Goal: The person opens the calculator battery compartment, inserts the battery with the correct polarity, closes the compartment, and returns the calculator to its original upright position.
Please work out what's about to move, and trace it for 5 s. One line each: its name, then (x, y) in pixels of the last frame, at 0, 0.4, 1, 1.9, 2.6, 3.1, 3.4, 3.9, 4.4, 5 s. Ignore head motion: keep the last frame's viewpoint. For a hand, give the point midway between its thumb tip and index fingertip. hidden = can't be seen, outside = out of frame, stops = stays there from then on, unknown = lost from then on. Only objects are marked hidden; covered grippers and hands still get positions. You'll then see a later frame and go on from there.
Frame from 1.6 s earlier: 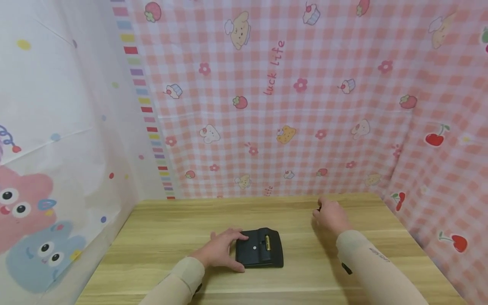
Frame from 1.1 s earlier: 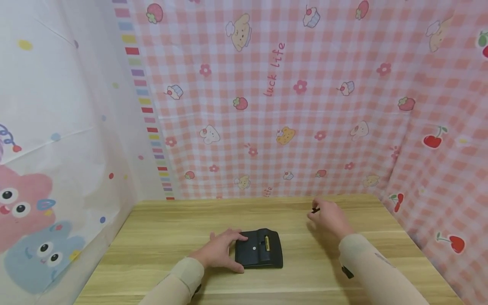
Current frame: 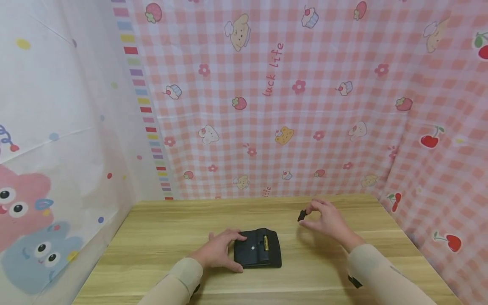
small black battery cover: (302, 215) (290, 227) (274, 241) (272, 240) (269, 241) (268, 243) (267, 244) (266, 245) (266, 245) (266, 240)
right hand: (300, 216) (287, 227) (270, 240) (267, 240) (262, 241) (262, 242) (261, 242) (262, 243) (263, 244) (264, 232)

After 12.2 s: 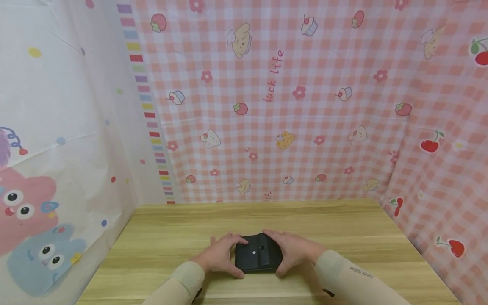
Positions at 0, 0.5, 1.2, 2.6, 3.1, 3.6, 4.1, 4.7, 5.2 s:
black desktop calculator: (258, 253) (258, 253) (257, 244) (258, 240) (259, 242) (260, 243) (259, 242) (257, 240) (258, 236)
small black battery cover: (266, 247) (266, 247) (264, 237) (268, 233) (270, 234) (271, 236) (270, 235) (266, 231) (268, 227)
left hand: (245, 254) (246, 252) (241, 243) (239, 245) (240, 246) (241, 247) (240, 244) (236, 241) (237, 239)
right hand: (268, 247) (268, 247) (267, 237) (272, 236) (273, 237) (273, 239) (271, 238) (275, 237) (276, 229)

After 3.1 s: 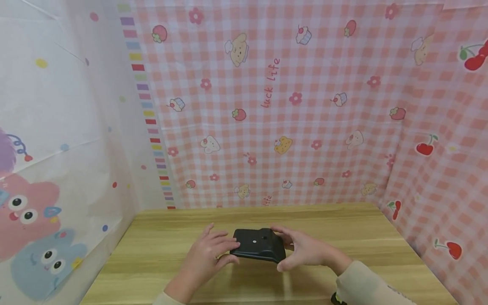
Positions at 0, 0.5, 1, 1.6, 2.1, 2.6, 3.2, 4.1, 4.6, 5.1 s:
black desktop calculator: (258, 245) (259, 246) (258, 245) (256, 243) (257, 239) (257, 237) (257, 239) (261, 244) (263, 247) (267, 252)
left hand: (239, 249) (240, 249) (239, 247) (235, 244) (236, 242) (235, 243) (237, 246) (242, 249) (243, 254) (246, 259)
right hand: (272, 240) (272, 242) (270, 241) (274, 240) (275, 232) (275, 229) (277, 227) (278, 224) (278, 225) (280, 229)

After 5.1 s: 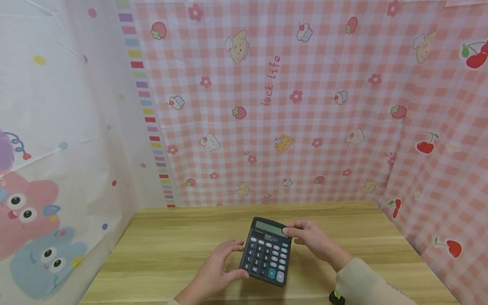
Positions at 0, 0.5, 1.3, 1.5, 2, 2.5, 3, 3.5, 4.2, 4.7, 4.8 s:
black desktop calculator: (267, 251) (268, 257) (270, 250) (270, 251) (269, 249) (262, 242) stops
left hand: (247, 257) (247, 256) (250, 253) (253, 256) (252, 255) (245, 249) (244, 249) (243, 248) (244, 245) stops
right hand: (280, 228) (278, 231) (280, 226) (279, 227) (276, 224) (276, 237) (278, 243) (281, 243) (280, 243) (279, 239) (278, 238)

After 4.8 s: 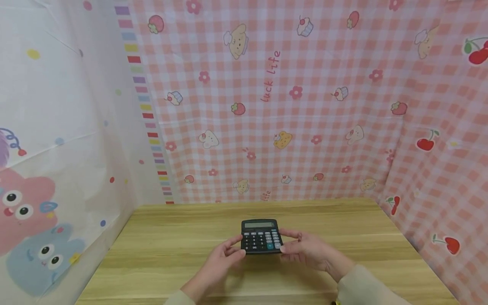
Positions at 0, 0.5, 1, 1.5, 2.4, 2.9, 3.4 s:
black desktop calculator: (262, 237) (260, 227) (262, 219) stops
left hand: (243, 239) (243, 229) (246, 221) (248, 220) (249, 218) (249, 218) (251, 223)
right hand: (277, 235) (274, 226) (274, 218) (275, 219) (275, 218) (275, 217) (272, 226)

